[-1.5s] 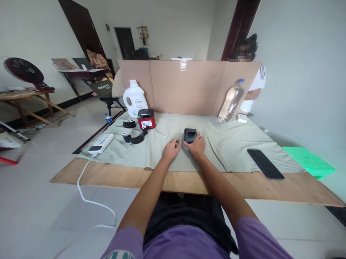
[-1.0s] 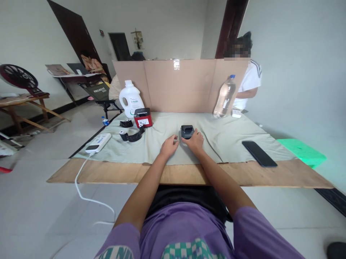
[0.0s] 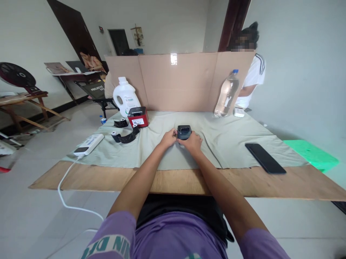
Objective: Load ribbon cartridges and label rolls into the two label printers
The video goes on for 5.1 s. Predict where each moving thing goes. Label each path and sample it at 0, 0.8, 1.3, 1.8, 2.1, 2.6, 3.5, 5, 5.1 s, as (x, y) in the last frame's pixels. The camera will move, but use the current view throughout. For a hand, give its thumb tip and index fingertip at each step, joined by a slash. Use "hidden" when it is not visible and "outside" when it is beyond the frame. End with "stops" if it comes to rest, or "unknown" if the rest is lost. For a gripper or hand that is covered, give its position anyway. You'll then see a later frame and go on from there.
black ribbon roll with long tail: (134, 132) (134, 132) (134, 132) (134, 132) (134, 132) (134, 132) (134, 132) (181, 128) (183, 129)
right hand: (179, 139)/(190, 134) (179, 138)/(190, 135) (178, 139)/(189, 135) (179, 139)/(189, 134) (178, 139)/(188, 134) (179, 139)/(189, 133) (178, 139)/(189, 133) (184, 122)/(180, 122) (186, 124)/(182, 123)

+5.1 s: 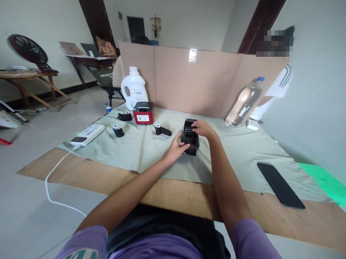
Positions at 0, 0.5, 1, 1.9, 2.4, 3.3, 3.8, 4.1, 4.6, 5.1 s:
small black label printer: (190, 141) (190, 143) (191, 142) (191, 141) (196, 140) (227, 133) stops
red and black label printer: (144, 114) (144, 114) (144, 114) (144, 114) (144, 114) (144, 114) (144, 113) (145, 113) (178, 103) (191, 138)
black ribbon roll with long tail: (190, 135) (190, 137) (190, 145) hidden hidden hidden hidden hidden hidden hidden
left hand: (191, 145)/(183, 134) (192, 146)/(185, 136) (194, 149)/(189, 138) (184, 142)/(184, 134) (187, 148)/(191, 130) (223, 139)/(222, 125) (137, 104)/(131, 101) unknown
right hand: (194, 130)/(190, 129) (195, 134)/(192, 130) (196, 130)/(192, 127) (196, 132)/(196, 135) (206, 131)/(198, 137) (239, 127)/(231, 128) (176, 115)/(175, 112) (144, 119)/(148, 109) (172, 111)/(188, 95) (186, 145)/(203, 131)

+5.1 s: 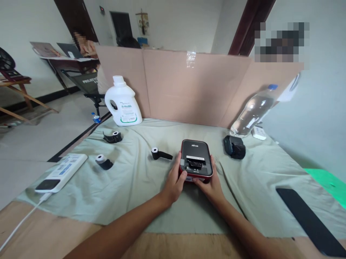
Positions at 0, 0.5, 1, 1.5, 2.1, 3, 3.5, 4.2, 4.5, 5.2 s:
black ribbon roll with short tail: (156, 153) (156, 153) (156, 153) (156, 153) (156, 153) (151, 153) (191, 150) (197, 147) (195, 147) (193, 149)
black ribbon roll with crinkled tail: hidden hidden (193, 154) (194, 155) (150, 139) (133, 156) stops
left hand: (184, 170)/(180, 153) (183, 169)/(183, 165) (182, 168)/(184, 163) (181, 172)/(184, 163) (182, 171)/(184, 162) (186, 172)/(187, 162) (187, 174)/(188, 161) (195, 154)/(193, 150) (193, 153)/(191, 148) (189, 148)/(190, 147)
right hand: (192, 177)/(210, 155) (193, 177)/(212, 155) (215, 165)/(211, 153) (194, 159)/(190, 157) (153, 142)/(155, 136) (152, 152)/(152, 150) (190, 142)/(191, 144) (202, 151)/(200, 154) (201, 156)/(196, 155) (199, 157)/(194, 151)

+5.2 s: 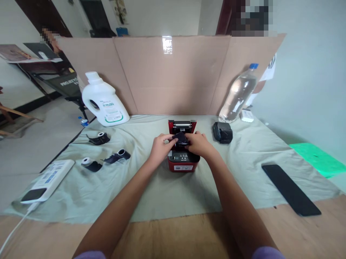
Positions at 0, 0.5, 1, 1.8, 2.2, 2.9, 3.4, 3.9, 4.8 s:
red and black label printer: (183, 155) (183, 155) (183, 153) (183, 151) (183, 151) (182, 150) (126, 121) (121, 128) (121, 128)
left hand: (176, 139)/(177, 138) (178, 140)/(181, 139) (180, 148)/(181, 150) (171, 149)/(171, 131) (171, 149)/(171, 131) (172, 147)/(174, 151) (114, 118)/(120, 119) (110, 124)/(114, 125) (165, 167)/(166, 158)
right hand: (188, 147)/(182, 142) (195, 127)/(193, 123) (195, 142)/(193, 128) (195, 145)/(192, 134) (196, 144)/(192, 133) (188, 171)/(191, 152) (130, 134)/(134, 114) (125, 137)/(128, 121) (209, 133)/(224, 124)

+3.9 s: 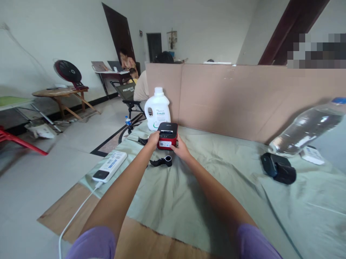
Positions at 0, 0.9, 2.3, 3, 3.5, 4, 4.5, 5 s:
small black label printer: (278, 168) (270, 169) (220, 173) stops
white label roll with dark wrap: (141, 162) (141, 162) (141, 162) (148, 155) (153, 150) (154, 147) (164, 150) (158, 145)
left hand: (159, 131)/(162, 132) (206, 188)/(207, 178) (209, 165)/(209, 164) unknown
right hand: (170, 145)/(175, 131) (262, 165)/(283, 159) (234, 171)/(230, 164) stops

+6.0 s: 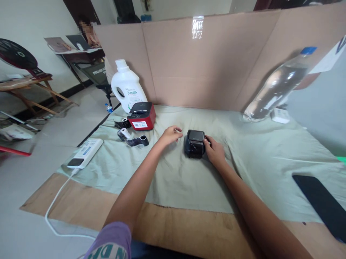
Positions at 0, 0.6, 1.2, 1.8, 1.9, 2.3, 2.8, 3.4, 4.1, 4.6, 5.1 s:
black ribbon roll with long tail: hidden hidden hidden hidden hidden (195, 139) (196, 136) (162, 124) (138, 126) (142, 132) (142, 133)
left hand: (183, 135)/(182, 131) (187, 139)/(186, 137) (187, 139)/(186, 138) (186, 137)/(188, 133) (185, 136)/(188, 132) (187, 131)/(188, 126) (191, 140)/(196, 138) (163, 128)/(161, 123) (142, 127)/(138, 125) (145, 130)/(143, 125) (127, 135)/(127, 130)

